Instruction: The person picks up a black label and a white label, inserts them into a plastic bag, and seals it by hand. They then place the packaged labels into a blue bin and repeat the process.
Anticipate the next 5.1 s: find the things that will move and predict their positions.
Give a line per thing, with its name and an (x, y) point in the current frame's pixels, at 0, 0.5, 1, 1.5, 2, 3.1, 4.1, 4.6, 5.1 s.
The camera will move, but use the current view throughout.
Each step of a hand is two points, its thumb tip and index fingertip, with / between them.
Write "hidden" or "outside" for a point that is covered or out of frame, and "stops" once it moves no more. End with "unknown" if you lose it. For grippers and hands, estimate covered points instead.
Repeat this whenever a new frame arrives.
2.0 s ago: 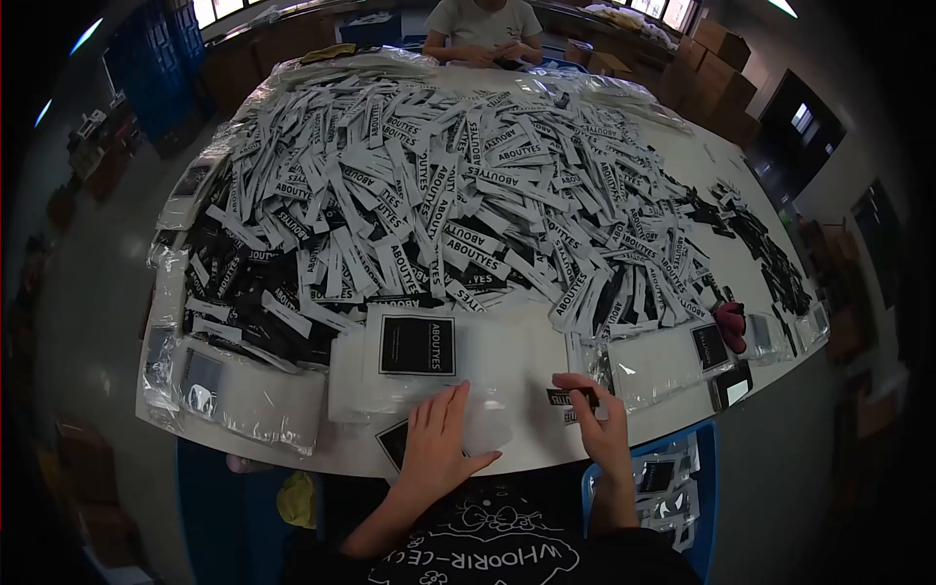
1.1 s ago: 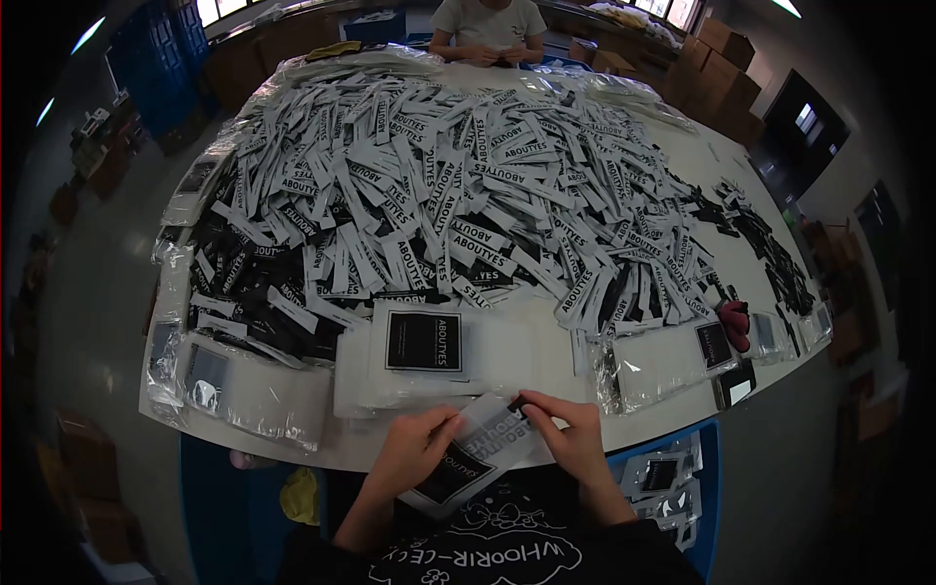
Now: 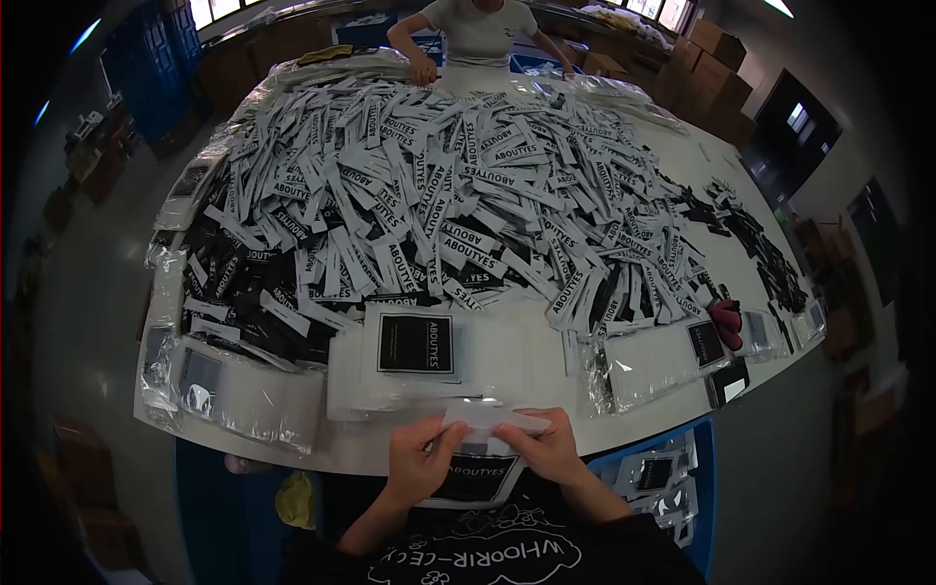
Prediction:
frosted plastic bag with black logo: (480, 456) (631, 495) hidden hidden hidden hidden hidden hidden hidden
frosted plastic bag with black logo: (440, 345) (440, 345) (440, 349) (438, 349) (426, 353) (457, 405) (451, 390) (468, 441) (464, 446)
black and white label pair: hidden hidden (603, 283) (611, 353) (567, 419) (525, 412) (518, 426) (581, 426) (591, 410)
left hand: (464, 426)/(465, 425) (465, 407)/(460, 392) (476, 396)/(463, 370) (473, 394)/(458, 369) (439, 377)/(435, 365) (486, 450)/(488, 420) (473, 440)/(471, 428) (518, 468)/(520, 422) (518, 460)/(500, 395)
right hand: (499, 428)/(492, 428) (633, 467)/(635, 442) (584, 289)/(617, 264) (600, 347)/(595, 347) (540, 405)/(547, 387) (498, 431)/(501, 430) (517, 419)/(514, 384) (542, 432)/(543, 418) (609, 391)/(585, 375)

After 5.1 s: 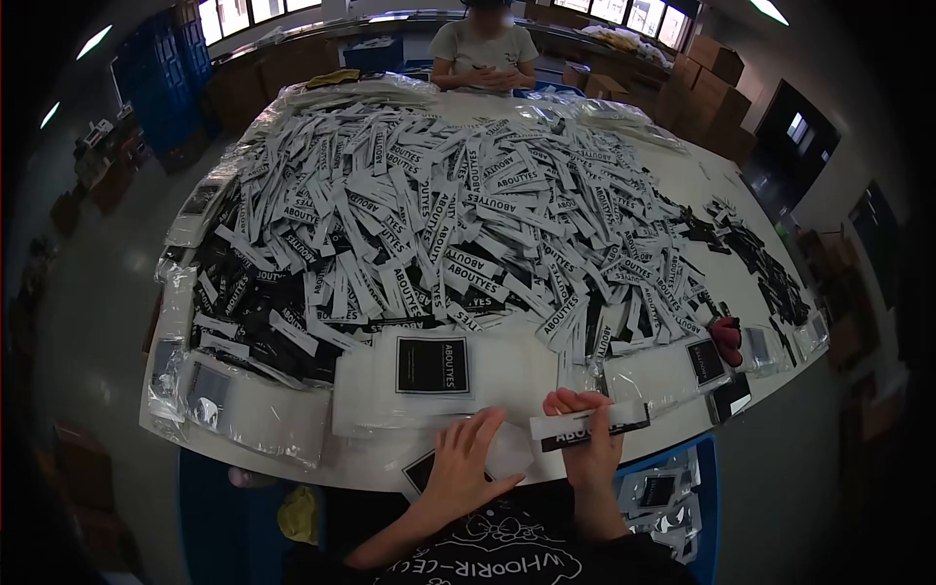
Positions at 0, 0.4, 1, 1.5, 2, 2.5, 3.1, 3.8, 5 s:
frosted plastic bag with black logo: (465, 462) (471, 461) (469, 478) (478, 467) (479, 480) (622, 516) (698, 492) stops
black and white label pair: (588, 427) (544, 432) (490, 471) (479, 475) hidden hidden hidden hidden hidden
frosted plastic bag with black logo: (456, 366) (456, 366) (456, 366) (456, 366) (456, 366) (456, 366) (458, 370) (454, 380) (449, 447)
black and white label pair: hidden hidden hidden hidden hidden hidden (593, 321) (571, 444) (495, 459)
left hand: (518, 477)/(500, 414) (514, 464)/(486, 404) (467, 456)/(462, 454) (475, 461)/(474, 453) (468, 455)/(468, 457) (491, 447)/(493, 445) (475, 405)/(473, 382) (454, 399)/(450, 377) (469, 466)/(461, 455)
right hand: (605, 409)/(582, 394) (528, 422)/(510, 410) (517, 441)/(509, 437) (530, 429)/(509, 433) (503, 459)/(496, 458) (628, 496)/(631, 483) (582, 335)/(607, 305) (553, 426)/(551, 420) (468, 475)/(470, 462)

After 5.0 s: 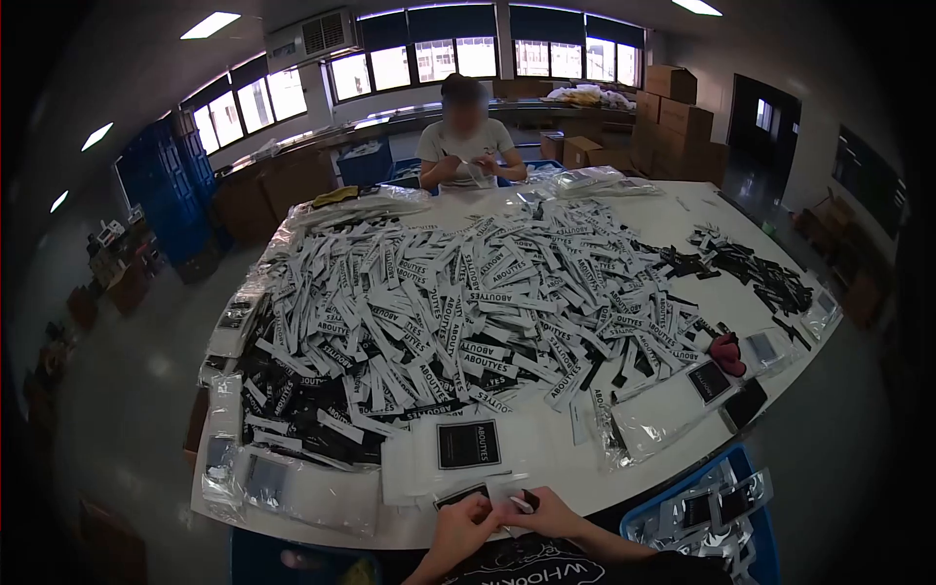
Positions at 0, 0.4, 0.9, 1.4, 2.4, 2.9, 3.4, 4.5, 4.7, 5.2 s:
frosted plastic bag with black logo: (484, 499) (456, 483) (492, 484) (481, 488) (469, 502) (471, 504) (486, 528) (600, 526) (691, 523) (671, 564)
black and white label pair: (524, 502) (496, 507) (538, 507) (540, 478) (582, 467) (524, 488) (505, 524) hidden hidden hidden
left hand: (502, 510)/(495, 504) (488, 499)/(482, 487) (528, 508)/(518, 499) (520, 500)/(508, 501) (509, 508)/(490, 461) (517, 509)/(485, 460) (485, 499)/(485, 496) (532, 504)/(521, 516) (492, 498)/(491, 510) (507, 505)/(501, 513)
right hand: (502, 517)/(503, 509) (493, 506)/(491, 472) (543, 516)/(532, 485) (532, 486)/(534, 460) (572, 465)/(564, 451) (519, 475)/(512, 469) (522, 509)/(513, 503) (623, 502)/(620, 504) (724, 509)/(740, 507) (689, 537)/(713, 527)

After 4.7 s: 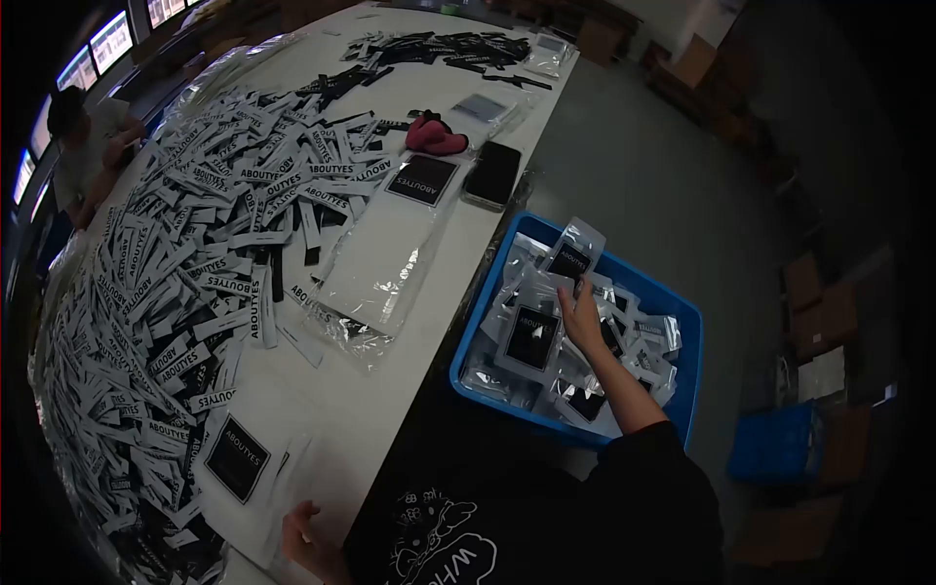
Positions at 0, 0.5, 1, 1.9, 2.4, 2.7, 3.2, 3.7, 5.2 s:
frosted plastic bag with black logo: (534, 328) (554, 367) hidden hidden hidden hidden hidden hidden hidden
frosted plastic bag with black logo: (249, 443) (249, 443) (249, 443) (248, 452) (249, 450) (251, 449) (247, 460) (240, 469) (296, 500)
black and white label pair: hidden hidden hidden hidden hidden hidden (209, 359) (247, 328) (328, 485)
left hand: (294, 508)/(315, 507) (312, 502)/(321, 508) (285, 487)/(265, 480) (284, 472)/(255, 463) (286, 471)/(257, 464) (287, 473)/(258, 466) (277, 478)/(251, 475) (261, 486)/(239, 478) (322, 518)/(314, 508)
right hand: (559, 291)/(578, 276) (547, 330)/(565, 305) (520, 255)/(509, 237) (179, 394)/(141, 351) (202, 364)/(174, 339) (201, 336)/(198, 306) (224, 369)/(203, 358) (246, 367)/(256, 369) (329, 523)/(322, 513)

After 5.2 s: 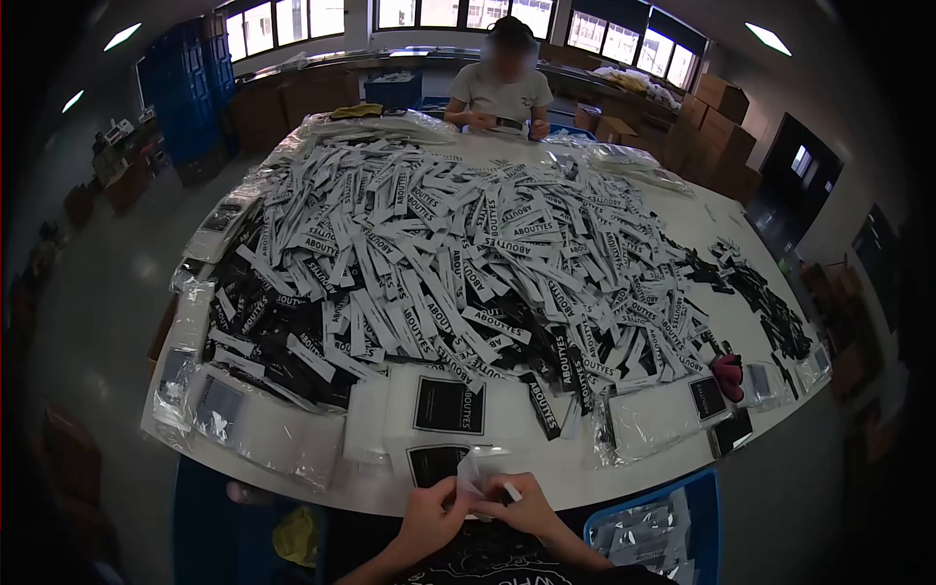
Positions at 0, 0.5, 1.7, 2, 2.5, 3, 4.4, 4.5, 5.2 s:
frosted plastic bag with black logo: (458, 469) (443, 478) (442, 513) (449, 509) (471, 519) (509, 532) (486, 489) (491, 481) hidden
black and white label pair: (510, 491) (503, 501) (544, 479) (554, 485) (523, 486) hidden hidden hidden hidden
left hand: (468, 499)/(468, 488) (473, 500)/(467, 485) (513, 514)/(486, 487) (520, 522)/(498, 488) (474, 499)/(469, 497) (493, 531)/(485, 525) (462, 446)/(476, 465) (459, 438)/(482, 455) (482, 459)/(480, 436)
right hand: (474, 507)/(473, 496) (498, 494)/(488, 462) (545, 469)/(536, 465) (561, 476)/(546, 473) (538, 473)/(542, 448) (512, 526)/(501, 523) (520, 460)/(508, 456) (511, 487)/(503, 467) (587, 390)/(603, 360)

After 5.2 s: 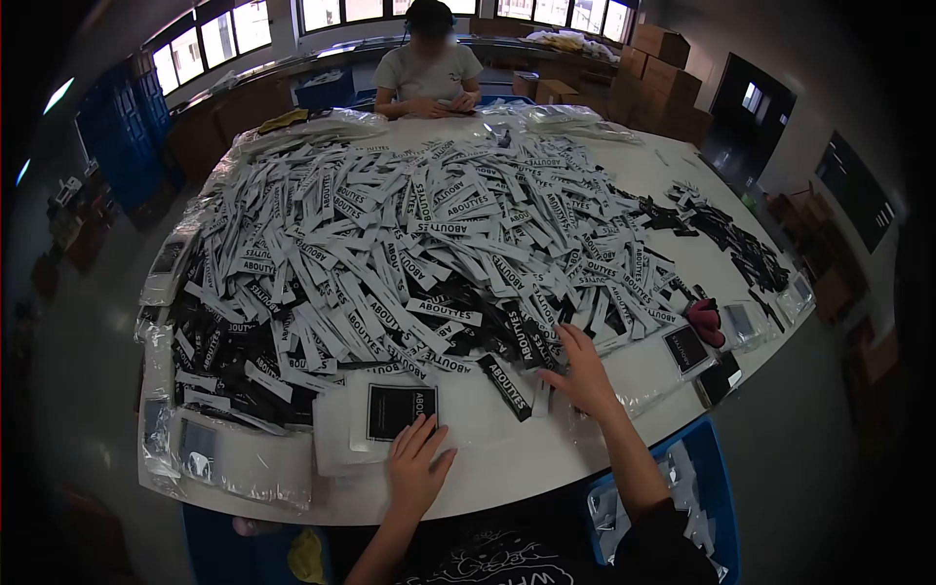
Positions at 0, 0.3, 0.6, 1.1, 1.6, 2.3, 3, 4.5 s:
frosted plastic bag with black logo: (424, 414) (423, 413) (423, 413) (408, 421) (399, 444) (420, 471) (418, 471) (460, 515)
black and white label pair: hidden (569, 329) (599, 359) (550, 451) (534, 474) (479, 484) (483, 479) (487, 488)
left hand: (453, 454)/(445, 431) (451, 452)/(443, 430) (451, 450)/(442, 430) (430, 452)/(422, 434) (425, 479)/(415, 446) (450, 499)/(437, 485) (440, 501)/(427, 498) (452, 501)/(440, 501)
right hand: (549, 364)/(561, 331) (557, 335)/(567, 324) (595, 331)/(592, 335) (526, 441)/(524, 451) (503, 464)/(502, 477) (455, 508)/(446, 473) (473, 491)/(467, 469) (502, 465)/(498, 447)

